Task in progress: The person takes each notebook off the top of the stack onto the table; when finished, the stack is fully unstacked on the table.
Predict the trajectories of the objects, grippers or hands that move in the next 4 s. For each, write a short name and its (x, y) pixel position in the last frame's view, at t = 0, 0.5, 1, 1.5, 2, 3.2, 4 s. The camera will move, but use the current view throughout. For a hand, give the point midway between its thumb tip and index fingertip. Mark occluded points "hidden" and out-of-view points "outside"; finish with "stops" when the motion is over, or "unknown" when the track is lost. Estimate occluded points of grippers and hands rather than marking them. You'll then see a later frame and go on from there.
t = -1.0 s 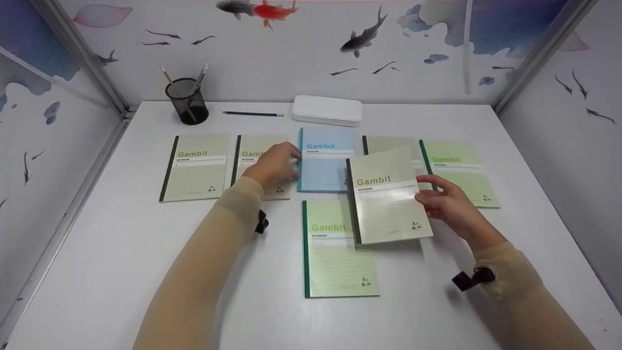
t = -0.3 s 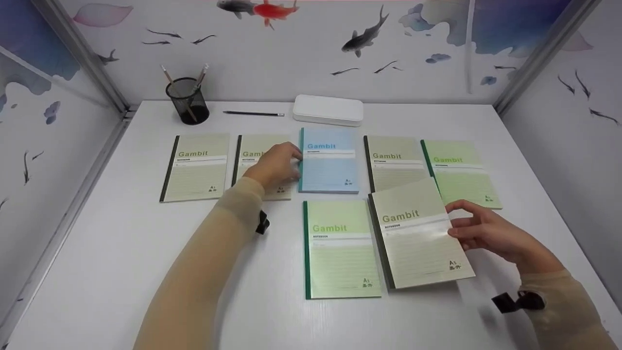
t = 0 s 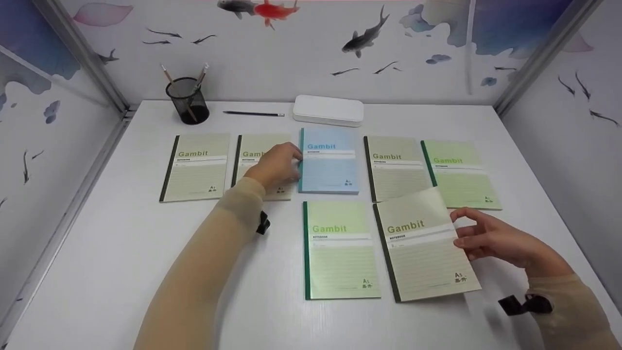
right hand: (455, 234) (449, 244) (449, 251) (412, 222) (377, 193) (358, 162) (359, 162)

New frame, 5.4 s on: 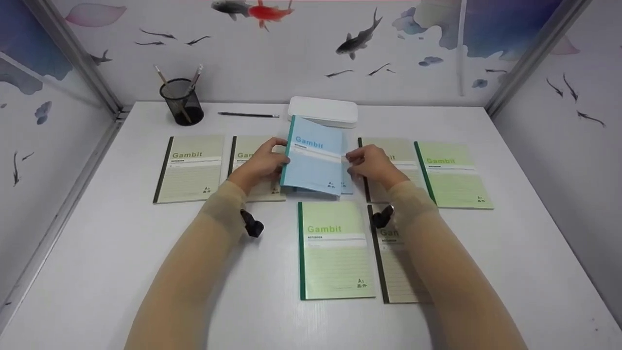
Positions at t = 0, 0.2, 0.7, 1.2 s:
blue Gambit notebook: (314, 156) (309, 155) (288, 178) (262, 225)
left hand: (294, 153) (287, 155) (264, 179) (239, 221)

